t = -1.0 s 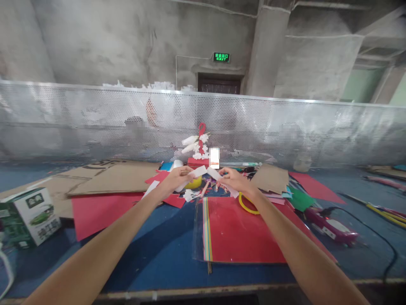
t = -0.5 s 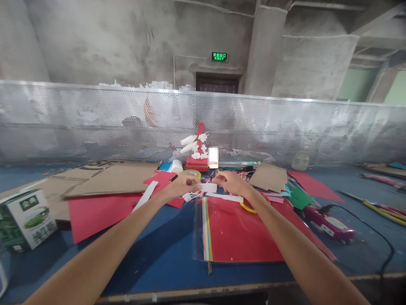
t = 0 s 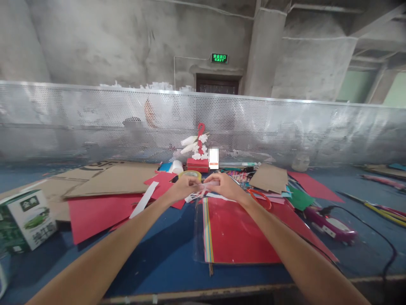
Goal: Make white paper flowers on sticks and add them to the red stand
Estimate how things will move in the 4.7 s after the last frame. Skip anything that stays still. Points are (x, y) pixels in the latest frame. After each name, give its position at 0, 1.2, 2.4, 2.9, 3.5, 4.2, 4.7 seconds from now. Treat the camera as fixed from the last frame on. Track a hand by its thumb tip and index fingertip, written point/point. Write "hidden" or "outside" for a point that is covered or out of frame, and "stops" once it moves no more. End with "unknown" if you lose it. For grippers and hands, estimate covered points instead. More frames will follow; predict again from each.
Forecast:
left hand: (204, 188)/(200, 192) (205, 187)/(201, 192) (209, 195)/(201, 199) (204, 193)/(203, 195) (206, 192)/(208, 186) (205, 188)/(207, 187) (204, 180)/(204, 179)
right hand: (204, 187)/(204, 185) (209, 182)/(208, 182) (209, 190)/(207, 189) (209, 183)/(210, 185) (209, 181)/(211, 182) (211, 183)/(208, 174) (204, 186)/(204, 177)

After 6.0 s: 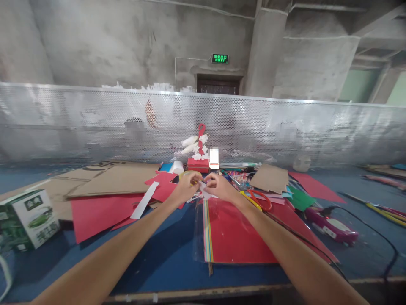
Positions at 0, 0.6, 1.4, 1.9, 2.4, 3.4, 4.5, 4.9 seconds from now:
left hand: (199, 184)/(202, 180) (199, 186)/(203, 185) (199, 189)/(200, 193) (202, 189)/(199, 193) (204, 190)/(202, 193) (207, 187)/(203, 191) stops
right hand: (204, 190)/(205, 184) (206, 189)/(205, 188) (208, 188)/(207, 187) (207, 189)/(207, 187) (206, 192)/(202, 189) (205, 184)/(204, 186) (205, 182)/(206, 184) (207, 180)/(212, 190)

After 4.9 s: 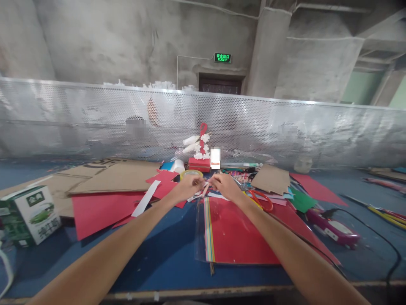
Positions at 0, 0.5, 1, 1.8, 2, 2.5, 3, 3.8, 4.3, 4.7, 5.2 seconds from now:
white paper strip: (206, 184) (205, 183) (206, 183) (205, 182) (205, 182) (207, 184) (205, 181) (202, 182) (197, 184) hidden hidden
white paper strip: (218, 196) (218, 196) (218, 196) (218, 196) (218, 196) (218, 196) (218, 196) (218, 196) (218, 196) (217, 196) (216, 188)
left hand: (206, 183)/(204, 188) (205, 183)/(203, 189) (205, 183)/(202, 187) (204, 184)/(200, 188) (204, 184)/(201, 187) (204, 184)/(202, 188) (204, 183)/(200, 187) (202, 184)/(199, 187) (197, 187)/(196, 189) (188, 191)/(187, 191) (193, 187)/(192, 187)
right hand: (209, 179)/(213, 189) (207, 183)/(207, 183) (208, 179)/(212, 189) (207, 183)/(207, 184) (208, 181)/(207, 184) (207, 180)/(211, 191) (210, 178)/(213, 186) (208, 182)/(209, 185) (210, 184)/(213, 189) (225, 197)/(225, 200) (215, 184)/(215, 185)

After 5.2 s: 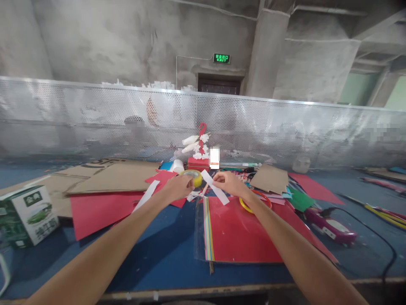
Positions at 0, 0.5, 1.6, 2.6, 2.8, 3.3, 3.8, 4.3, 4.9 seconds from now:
white paper strip: (215, 187) (214, 187) (213, 188) (212, 187) (209, 186) (206, 184) (206, 187) stops
left hand: (192, 187)/(191, 187) (191, 191)/(194, 192) (195, 192)/(195, 193) (194, 189)/(195, 189) (205, 183)/(203, 184) (206, 182)/(204, 177) (208, 184)/(203, 183) (208, 183)/(201, 187) (205, 183)/(203, 187)
right hand: (214, 184)/(214, 184) (213, 183)/(214, 183) (213, 183)/(214, 183) (212, 182)/(213, 183) (209, 182)/(211, 184) (209, 182)/(208, 181) (207, 183)/(207, 177) stops

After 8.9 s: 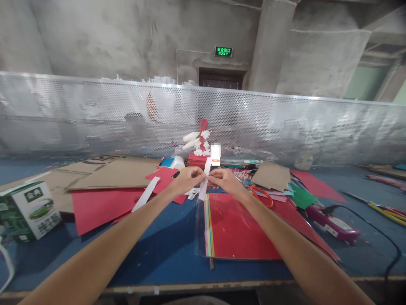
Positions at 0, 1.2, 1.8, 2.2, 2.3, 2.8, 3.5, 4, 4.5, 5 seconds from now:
right hand: (206, 177)/(207, 180) (209, 177)/(211, 172) (208, 178)/(212, 176) (207, 178)/(208, 179) (207, 178)/(207, 179) stops

